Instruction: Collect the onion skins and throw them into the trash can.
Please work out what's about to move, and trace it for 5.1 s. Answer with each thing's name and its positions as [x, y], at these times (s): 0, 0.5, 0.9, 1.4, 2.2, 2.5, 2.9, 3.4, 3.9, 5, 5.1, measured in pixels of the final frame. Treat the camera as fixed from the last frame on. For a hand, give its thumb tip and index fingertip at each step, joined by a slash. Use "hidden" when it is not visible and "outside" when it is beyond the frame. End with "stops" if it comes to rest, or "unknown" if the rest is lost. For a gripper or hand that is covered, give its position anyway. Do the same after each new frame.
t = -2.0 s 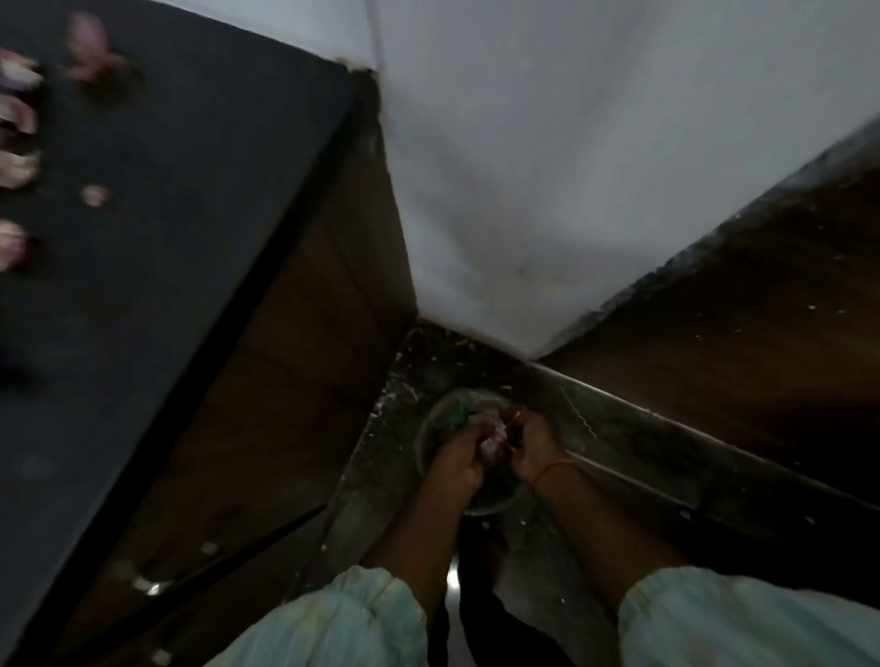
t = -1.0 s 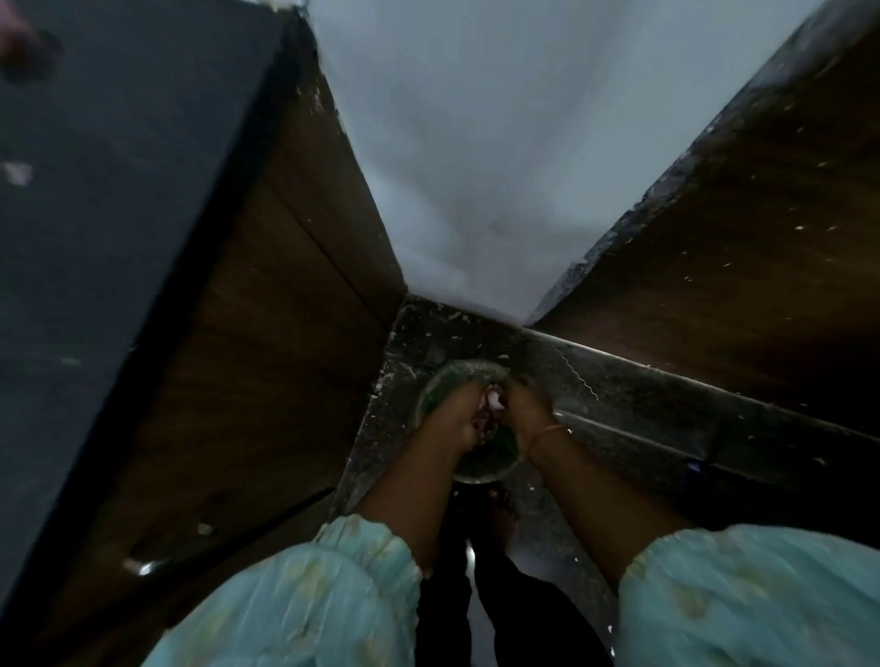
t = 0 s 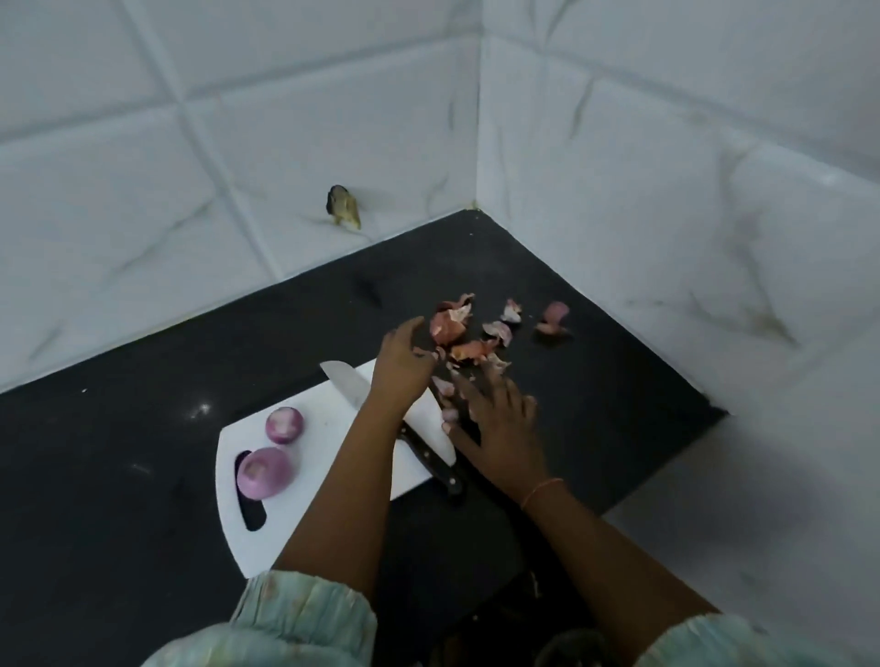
bunch of brown and pink onion skins: [465, 344] [465, 347] [464, 351] [553, 380] outside outside outside outside outside hidden hidden
left hand: [433, 355]/[429, 325] [449, 336]/[459, 318] [458, 337]/[461, 332] [529, 358]/[547, 365] unknown
right hand: [447, 423]/[456, 373] [461, 377]/[473, 344] [480, 376]/[478, 377] [562, 376]/[556, 364] outside outside outside outside outside/[737, 663] [438, 401]/[418, 367] [436, 392]/[422, 365]

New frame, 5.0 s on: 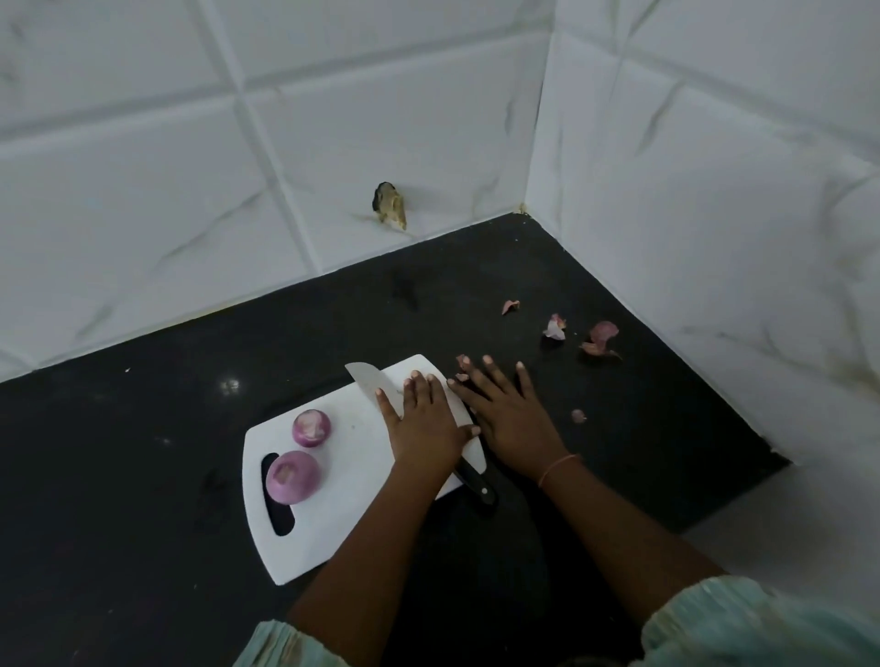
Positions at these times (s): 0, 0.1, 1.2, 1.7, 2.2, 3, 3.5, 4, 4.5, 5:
bunch of purple onion skin scraps: [583, 336] [583, 336] [518, 306] [493, 371] [505, 377] [483, 387] [476, 377] [527, 434] [648, 489] outside
left hand: [474, 417]/[427, 369] [474, 420]/[428, 368] [486, 346]/[482, 318] [469, 350]/[482, 321] [469, 337]/[473, 305] [462, 379]/[463, 336] [461, 387]/[460, 337] [521, 456]/[522, 400] [637, 500]/[644, 469] outside
right hand: [473, 416]/[454, 378] [472, 407]/[458, 376] [529, 312]/[514, 309] [507, 372]/[495, 376] [510, 409]/[540, 368] [471, 409]/[472, 356] [476, 397]/[468, 389] [547, 449]/[529, 439] [642, 502]/[648, 481] outside

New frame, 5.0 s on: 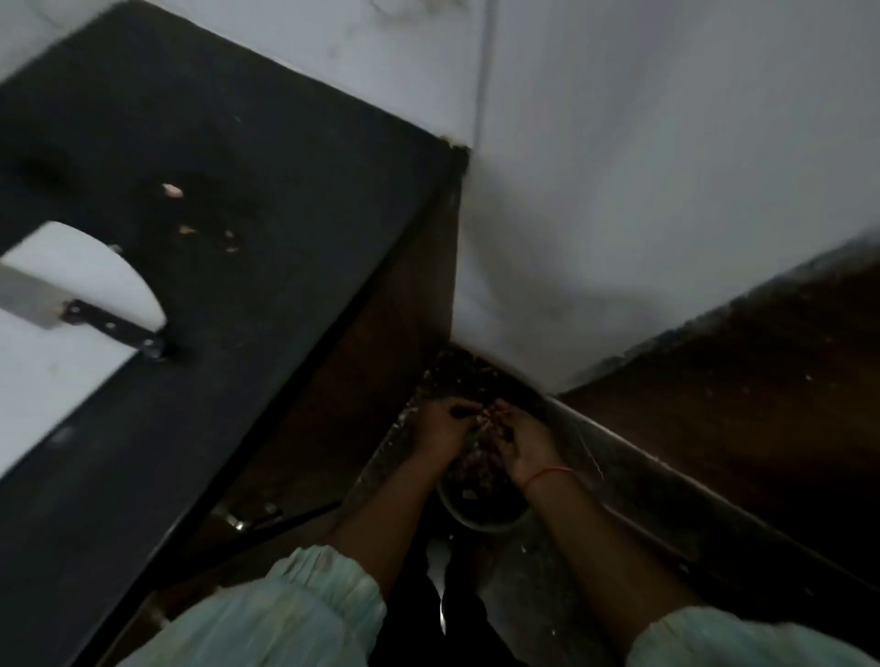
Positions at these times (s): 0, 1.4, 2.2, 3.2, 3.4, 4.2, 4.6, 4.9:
bunch of purple onion skin scraps: [487, 419] [504, 452] hidden hidden hidden hidden hidden hidden
tiny onion skin bits: [190, 217] [190, 217] [190, 217] [136, 239] [166, 251] [180, 269] [245, 265] [216, 219]
left hand: [479, 428]/[479, 417] [497, 453]/[482, 450] [348, 197]/[356, 179] [121, 273]/[43, 234] [121, 279]/[42, 235] [124, 281]/[48, 238] [126, 281]/[55, 242] [127, 280]/[59, 240]
right hand: [498, 422]/[491, 408] [512, 443]/[514, 446] [366, 210]/[359, 197] [134, 253]/[103, 240] [153, 261]/[140, 256] [191, 278]/[136, 266] [248, 289]/[238, 291] [219, 240]/[202, 246]

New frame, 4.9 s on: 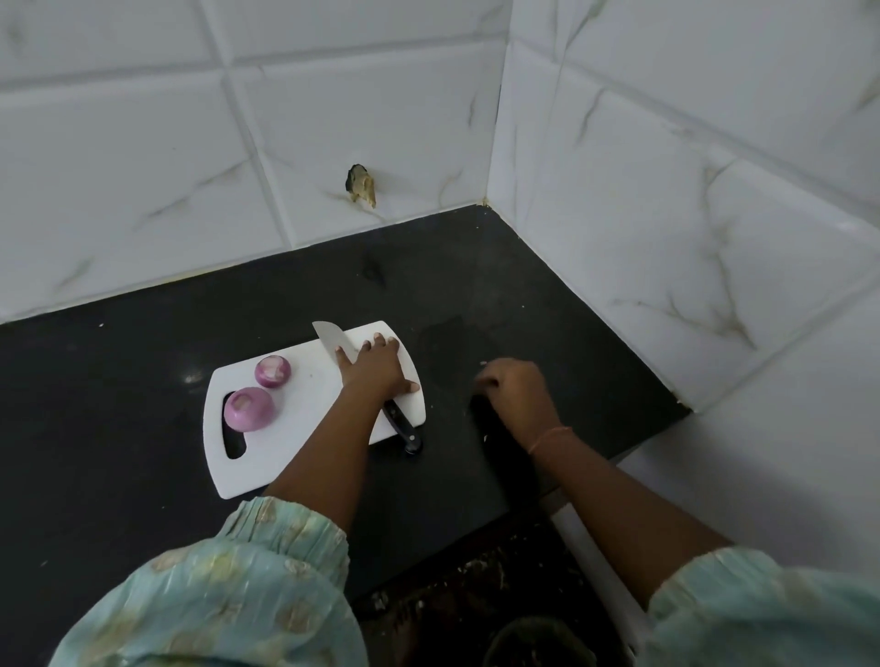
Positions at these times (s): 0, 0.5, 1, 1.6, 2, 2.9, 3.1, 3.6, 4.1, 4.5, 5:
tiny onion skin bits: [484, 369] [434, 400] [476, 437] [501, 472] [518, 520] outside outside hidden hidden hidden hidden
left hand: [416, 381]/[392, 336] [415, 382]/[391, 335] [416, 381]/[391, 337] [469, 404]/[471, 394] [511, 557]/[533, 576] [622, 644]/[642, 663] outside outside outside outside [536, 464]/[544, 452]
right hand: [490, 391]/[477, 389] [440, 414]/[428, 400] [489, 460]/[472, 452] [502, 501]/[502, 495] [512, 506]/[509, 493] outside/[625, 653] outside/[622, 666] outside outside outside [542, 487]/[539, 472]

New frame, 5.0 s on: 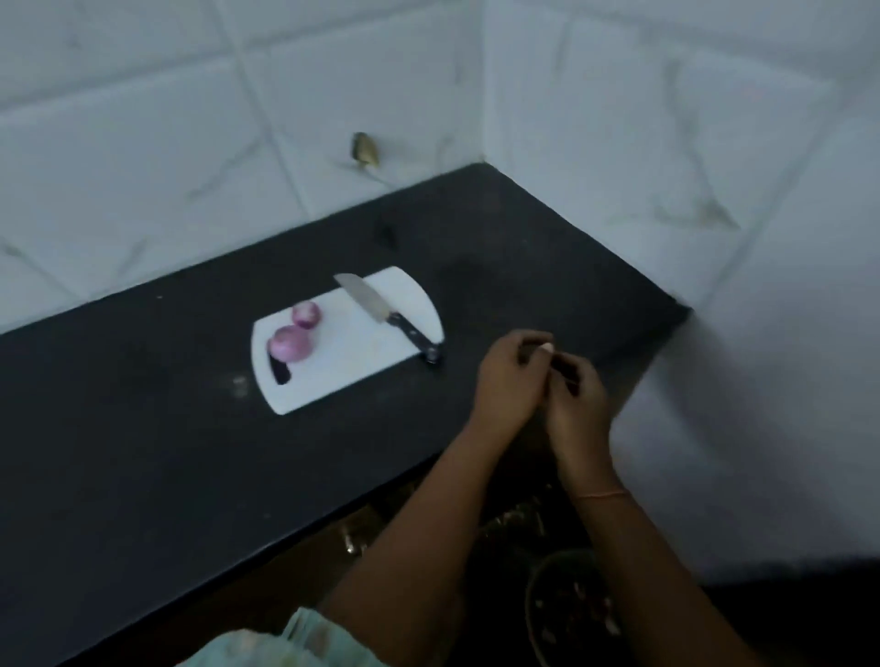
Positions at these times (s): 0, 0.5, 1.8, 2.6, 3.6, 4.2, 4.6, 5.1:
black-handled kitchen knife: [388, 315] [403, 323] stops
large peeled red onion: [290, 344] [294, 343] [334, 337] stops
left hand: [543, 348]/[550, 340] [322, 352]/[275, 330] [352, 340]/[305, 317] [394, 356]/[383, 332] [565, 432]/[573, 432] [625, 625]/[615, 624] [609, 594]/[597, 590] [647, 566]/[655, 593]
right hand: [549, 364]/[546, 355] [389, 340]/[401, 323] [400, 318]/[402, 321] [410, 334]/[411, 330] [590, 422]/[588, 419] [662, 629]/[658, 624] [660, 618]/[653, 606] [649, 570]/[662, 557]

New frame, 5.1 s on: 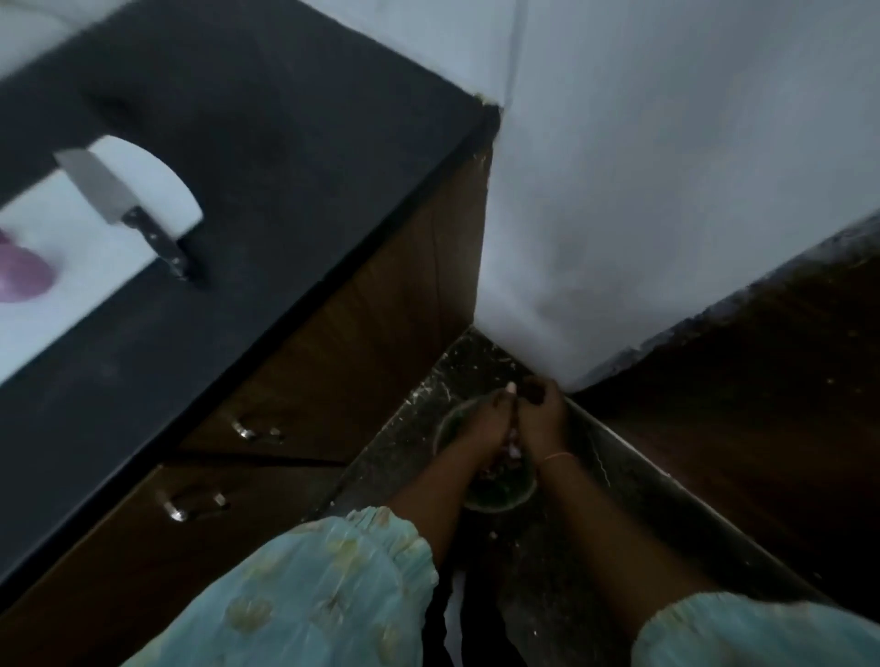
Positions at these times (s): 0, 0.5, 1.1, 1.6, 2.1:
black-handled kitchen knife: [126, 210] [126, 210] [120, 196] [119, 195] [87, 175]
left hand: [507, 395]/[519, 415] [141, 200]/[156, 181] outside outside outside
right hand: [509, 398]/[519, 381] [268, 196]/[248, 175] [105, 221]/[92, 194] [111, 222]/[94, 198] [57, 202]/[64, 180]

